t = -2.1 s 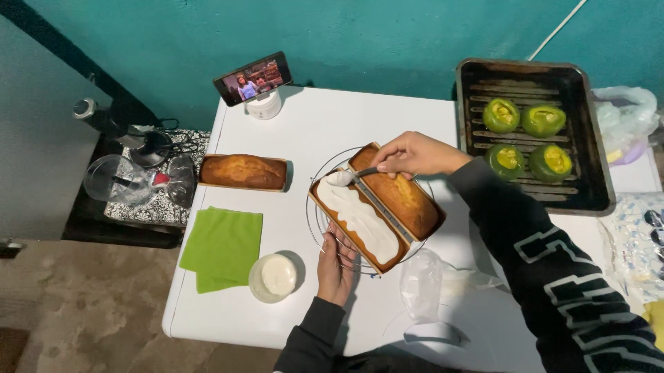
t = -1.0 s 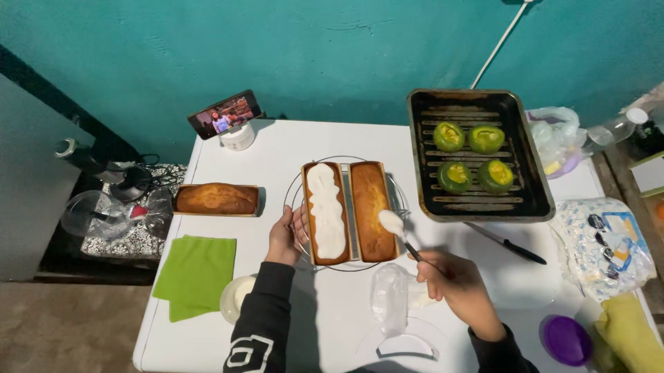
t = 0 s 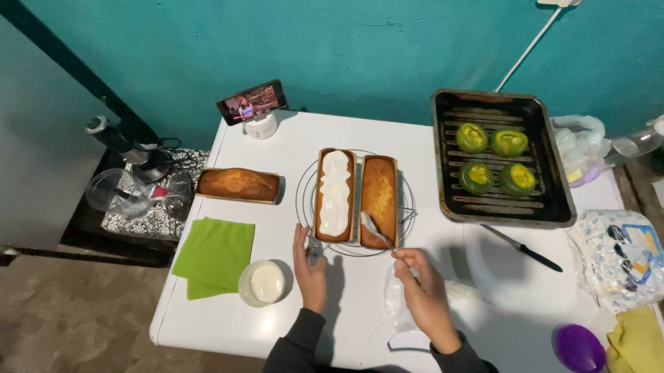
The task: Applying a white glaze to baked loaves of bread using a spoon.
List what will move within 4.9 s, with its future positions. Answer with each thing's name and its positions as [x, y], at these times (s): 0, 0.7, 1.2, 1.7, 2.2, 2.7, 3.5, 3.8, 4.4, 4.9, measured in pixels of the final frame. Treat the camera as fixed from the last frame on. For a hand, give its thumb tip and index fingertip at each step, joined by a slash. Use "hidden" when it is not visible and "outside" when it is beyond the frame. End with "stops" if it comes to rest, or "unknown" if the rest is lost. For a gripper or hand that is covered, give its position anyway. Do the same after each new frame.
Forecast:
metal spoon: [381, 236] [335, 226] [330, 226] [334, 235] [339, 237] [338, 233] [340, 238] [340, 233] [354, 226] [359, 227]
left hand: [318, 253]/[303, 224] [333, 246]/[315, 226] [328, 244]/[315, 226] stops
right hand: [399, 262]/[397, 254] [347, 254]/[345, 237] [346, 251]/[343, 236] [353, 257]/[348, 242] [357, 257]/[353, 246] [357, 244]/[350, 237] [363, 248]/[356, 239] [364, 245]/[356, 237] [378, 238]/[374, 233] [388, 228]/[380, 221]

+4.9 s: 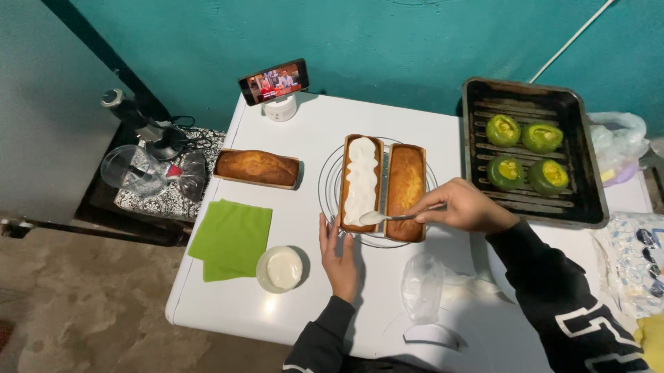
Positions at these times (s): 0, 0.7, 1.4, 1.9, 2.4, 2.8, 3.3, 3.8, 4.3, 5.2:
metal spoon: [388, 218] [389, 206] [391, 190] [391, 197] [389, 165] [387, 141] [384, 166] [385, 214] [394, 182] [393, 189]
right hand: [419, 221]/[410, 213] [416, 209]/[408, 201] [418, 193]/[411, 185] [417, 199]/[409, 192] [416, 169]/[410, 162] [412, 145]/[404, 141] [411, 166]/[403, 162] [414, 220]/[407, 211] [420, 189]/[415, 182] [417, 203]/[413, 193]

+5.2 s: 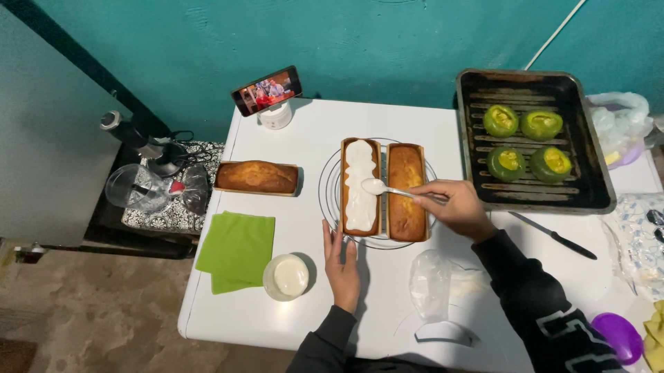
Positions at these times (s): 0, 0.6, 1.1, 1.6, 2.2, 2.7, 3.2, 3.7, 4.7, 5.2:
metal spoon: [390, 190] [394, 221] [390, 203] [384, 232] [348, 277] [357, 277] [409, 273] [433, 239] [353, 170] [357, 165]
white-glazed loaf in paper mold: [360, 186] [360, 186] [360, 186] [360, 186] [360, 186] [360, 186] [355, 191] [358, 204] [366, 199] [367, 197]
plain golden loaf in paper mold: [407, 193] [407, 193] [407, 193] [407, 193] [407, 193] [407, 193] [401, 196] [399, 185] [390, 160] [390, 160]
cup of white glaze: [286, 277] [286, 277] [286, 277] [286, 277] [304, 291] [321, 281] stops
left hand: [352, 241]/[341, 222] [353, 246]/[340, 226] [355, 325]/[358, 313] [307, 305]/[256, 283] [325, 310]/[279, 282] [256, 243]/[265, 231] [314, 173]/[338, 177] [312, 211]/[334, 200] [331, 202]/[325, 182] [330, 202]/[325, 184]
right hand: [416, 201]/[411, 192] [425, 229]/[416, 223] [409, 225]/[403, 224] [404, 261]/[395, 253] [374, 300]/[361, 302] [380, 304]/[372, 306] [425, 303]/[414, 302] [456, 269]/[443, 269] [371, 176]/[372, 172] [375, 174]/[375, 168]

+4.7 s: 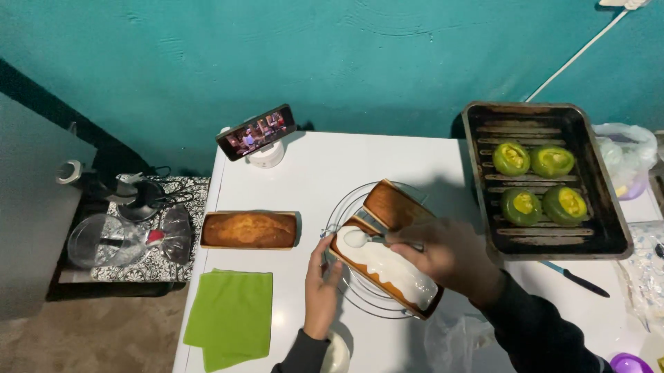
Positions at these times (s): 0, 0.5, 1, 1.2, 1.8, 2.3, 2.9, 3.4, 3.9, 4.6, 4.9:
metal spoon: [371, 239] [373, 231] [373, 224] [370, 230] [367, 227] [370, 221] [369, 229] [370, 229] [368, 224] [355, 239] [355, 240]
white-glazed loaf in paper mold: [386, 269] [385, 259] [385, 255] [384, 255] [383, 252] [384, 253] [385, 253] [384, 253] [381, 251] [374, 246] [374, 246]
right hand: [393, 249]/[393, 241] [396, 242]/[395, 234] [392, 235]/[391, 230] [392, 236]/[392, 232] [390, 232]/[387, 226] [389, 229]/[390, 224] [391, 236]/[387, 230] [389, 235]/[387, 230] [386, 238]/[384, 233] [379, 253]/[378, 251] [374, 255]/[375, 250]

